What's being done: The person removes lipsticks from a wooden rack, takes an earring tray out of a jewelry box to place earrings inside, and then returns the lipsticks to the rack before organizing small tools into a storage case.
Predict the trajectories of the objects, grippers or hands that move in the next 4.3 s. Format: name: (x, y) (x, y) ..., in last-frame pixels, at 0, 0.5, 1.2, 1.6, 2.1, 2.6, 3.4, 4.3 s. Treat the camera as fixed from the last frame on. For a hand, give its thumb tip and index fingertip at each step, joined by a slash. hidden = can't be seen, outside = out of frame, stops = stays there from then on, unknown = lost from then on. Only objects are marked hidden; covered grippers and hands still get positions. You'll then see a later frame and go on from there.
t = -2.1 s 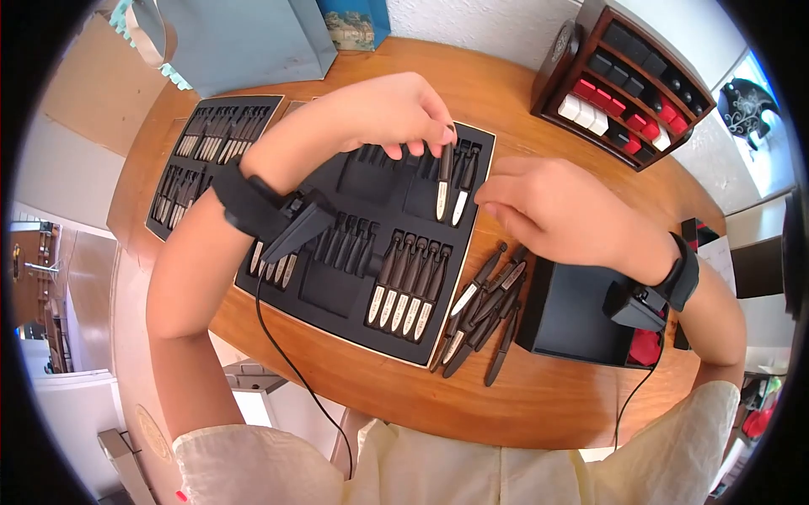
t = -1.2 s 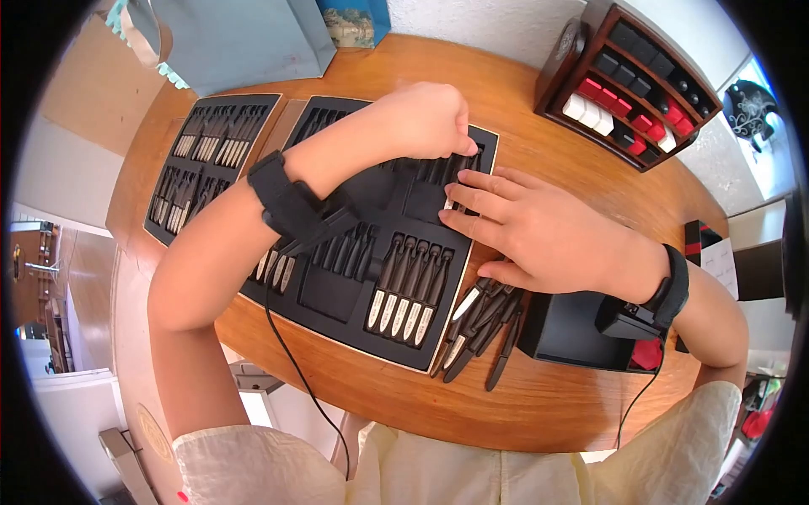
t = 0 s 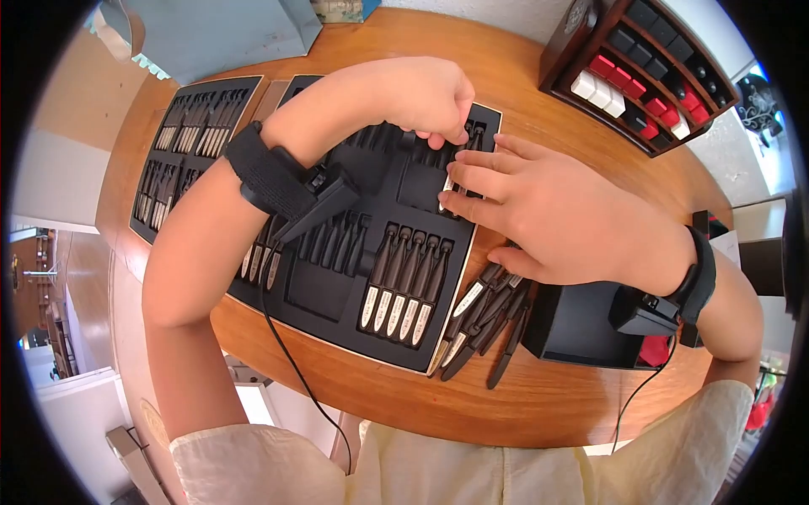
dark tool with silver tip: (479, 284) (479, 284) (479, 284) (486, 290) (492, 258) (453, 138) (438, 169) (440, 170)
left hand: (458, 138)/(439, 132) (454, 149)/(434, 134) (453, 165)/(432, 145) (451, 165)/(428, 145) (458, 146)/(435, 145) (449, 146)/(421, 155) (438, 168)/(413, 181) (418, 200)/(396, 185)
right hand: (496, 249)/(459, 202) (506, 234)/(487, 206) (513, 194)/(506, 177) (532, 245)/(534, 230) (523, 250)/(524, 234) (469, 135)/(468, 122) (488, 153)/(457, 127) (493, 171)/(456, 141)

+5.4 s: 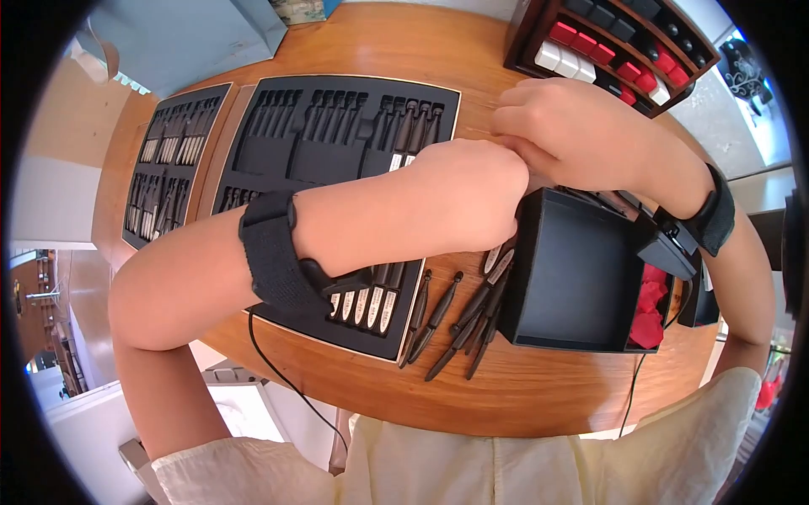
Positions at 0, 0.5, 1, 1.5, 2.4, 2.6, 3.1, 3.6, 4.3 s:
dark tool with silver tip: (488, 283) (454, 166) (384, 152) stops
dark tool with silver tip: hidden (477, 284) (477, 284) (477, 284) (477, 284) (477, 284) (426, 214) (355, 126) hidden
left hand: (501, 224)/(480, 212) (454, 159)/(416, 168) (394, 141)/(357, 156) (370, 164)/(330, 157) (368, 182)/(342, 166) (429, 262)/(405, 244) (483, 280)/(459, 266) (340, 121)/(343, 119) (356, 89)/(345, 86)
right hand: (518, 141)/(515, 134) (532, 136)/(530, 130) (457, 121)/(435, 106) (455, 146)/(402, 127) (451, 149)/(401, 133) (460, 144)/(407, 129) (461, 138)/(415, 124) (451, 122)/(409, 118) (441, 143)/(406, 119)

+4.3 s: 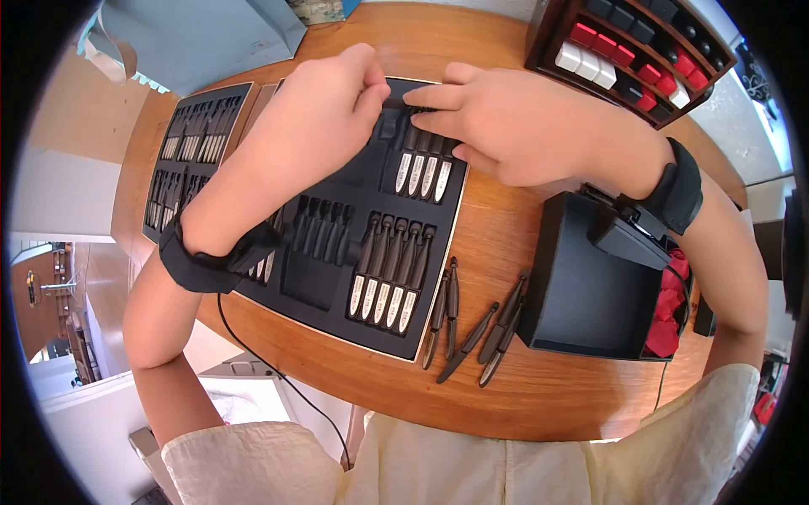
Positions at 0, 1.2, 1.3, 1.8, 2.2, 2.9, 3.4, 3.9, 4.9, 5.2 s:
dark tool with silver tip: hidden (396, 153) (391, 169) (394, 153) stops
dark tool with silver tip: (469, 342) (469, 342) (469, 342) (469, 342) (469, 342) (452, 373) (514, 261) (455, 137) (400, 120) (390, 87)
left hand: (379, 89)/(368, 86) (366, 179)/(374, 162) (379, 174)/(378, 159) (385, 174)/(356, 160) (394, 158)/(355, 164) (469, 334)/(448, 312) (515, 289)/(498, 282) (443, 108)/(461, 108) (385, 171)/(357, 156) (357, 97)/(358, 100)
right hand: (465, 144)/(429, 120) (457, 156)/(416, 128) (458, 156)/(417, 130) (446, 149)/(416, 128) (443, 156)/(414, 133) (480, 176)/(460, 156) (527, 190)/(525, 182) (456, 181)/(470, 204) (410, 132)/(425, 127) (397, 114)/(400, 122)

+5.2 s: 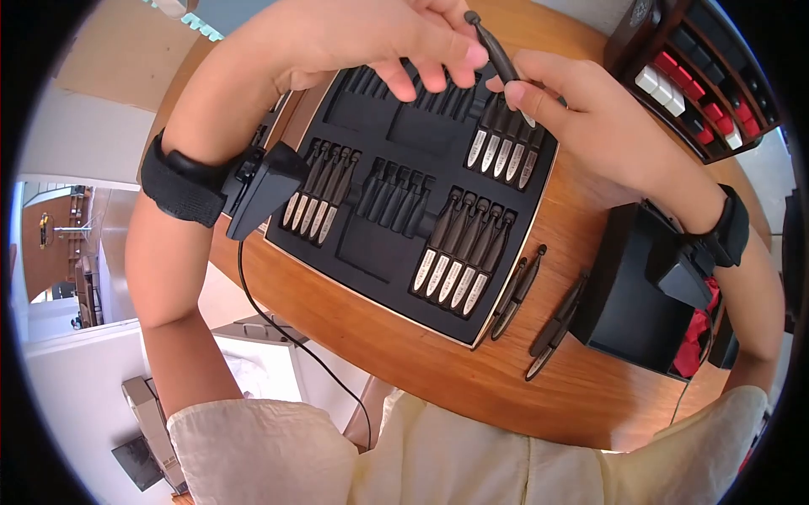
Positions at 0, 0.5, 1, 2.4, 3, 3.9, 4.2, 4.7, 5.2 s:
dark tool with silver tip: (503, 68) (480, 94) (415, 196) (403, 237) stops
dark tool with silver tip: (556, 316) (556, 316) (556, 316) (556, 316) (556, 316) (584, 269) (593, 252) (569, 224) (447, 206)
left hand: (476, 69)/(471, 72) (462, 21)/(464, 34) (440, 148)/(431, 152) (423, 194)/(410, 172) (414, 191)/(410, 159) (552, 302)/(543, 278) (562, 256)/(551, 251) (582, 219)/(574, 222) (458, 206)/(442, 189)
right hand: (506, 96)/(501, 104) (474, 115)/(493, 134) (469, 223)/(477, 214) (457, 308)/(413, 263) (440, 296)/(417, 261) (629, 297)/(640, 289) (658, 234)/(658, 222) (622, 215)/(638, 226) (500, 164)/(521, 177)

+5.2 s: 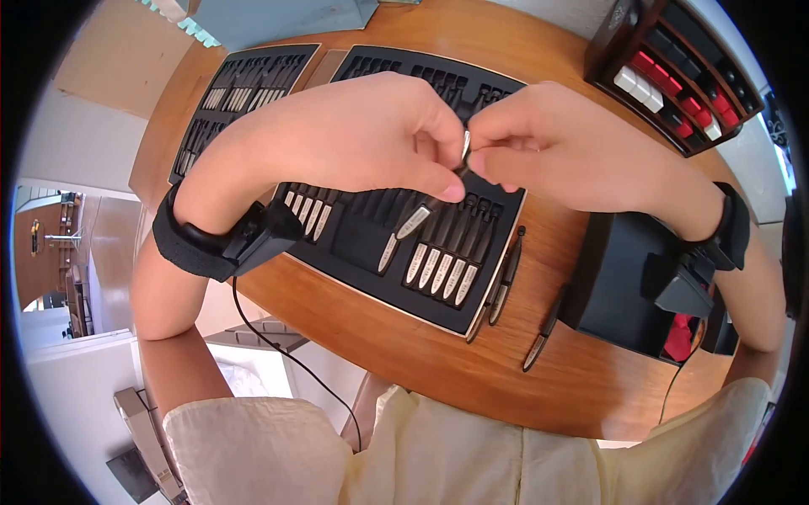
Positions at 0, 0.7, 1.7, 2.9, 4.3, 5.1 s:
dark tool with silver tip: (437, 197) (386, 221) stops
dark tool with silver tip: (508, 275) (508, 275) (508, 275) (508, 275) (509, 283) (456, 152)
left hand: (447, 199)/(431, 183) (383, 219)/(355, 224) (379, 235)/(348, 236) (381, 236)/(345, 244) (381, 173)/(340, 161) (451, 134)/(455, 155)
right hand: (485, 158)/(505, 170) (423, 161)/(432, 157) (462, 197)/(444, 186) (491, 207)/(445, 178) (554, 246)/(553, 241) (497, 104)/(530, 115)

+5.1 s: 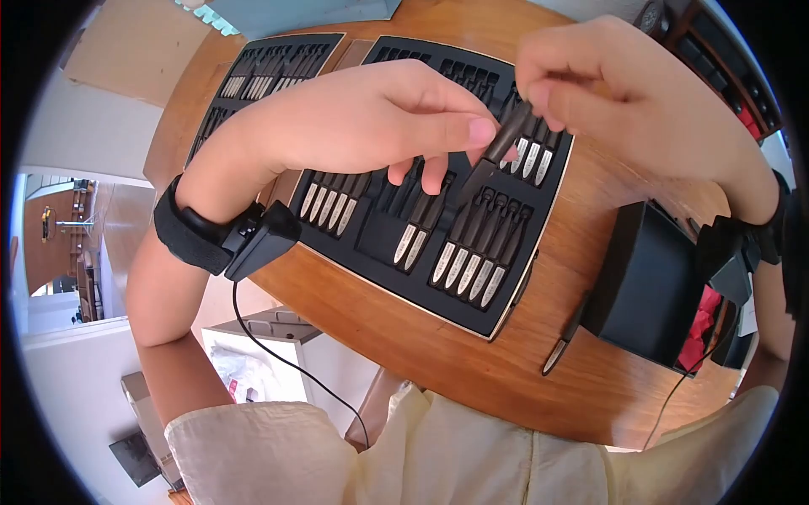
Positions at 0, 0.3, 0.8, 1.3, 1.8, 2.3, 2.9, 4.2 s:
dark tool with silver tip: (413, 222) (413, 222) (413, 222) (413, 226) (411, 227) (397, 257) hidden (398, 220)
dark tool with silver tip: (493, 154) (463, 114) (421, 148) (466, 139) (467, 150) (470, 152) (481, 158) (471, 244)
left hand: (488, 136)/(487, 155) (476, 101)/(479, 121) (427, 148)/(407, 146) (411, 219)/(382, 220) (407, 220)/(374, 219) (414, 222)/(376, 223) (406, 219)/(382, 212) (394, 213)/(359, 219)
right hand: (533, 108)/(564, 121) (505, 60)/(510, 79) (438, 102)/(481, 127) (481, 92)/(518, 116) (484, 104)/(516, 127) (485, 107)/(520, 129) (495, 114)/(527, 135) (466, 185)/(482, 191)

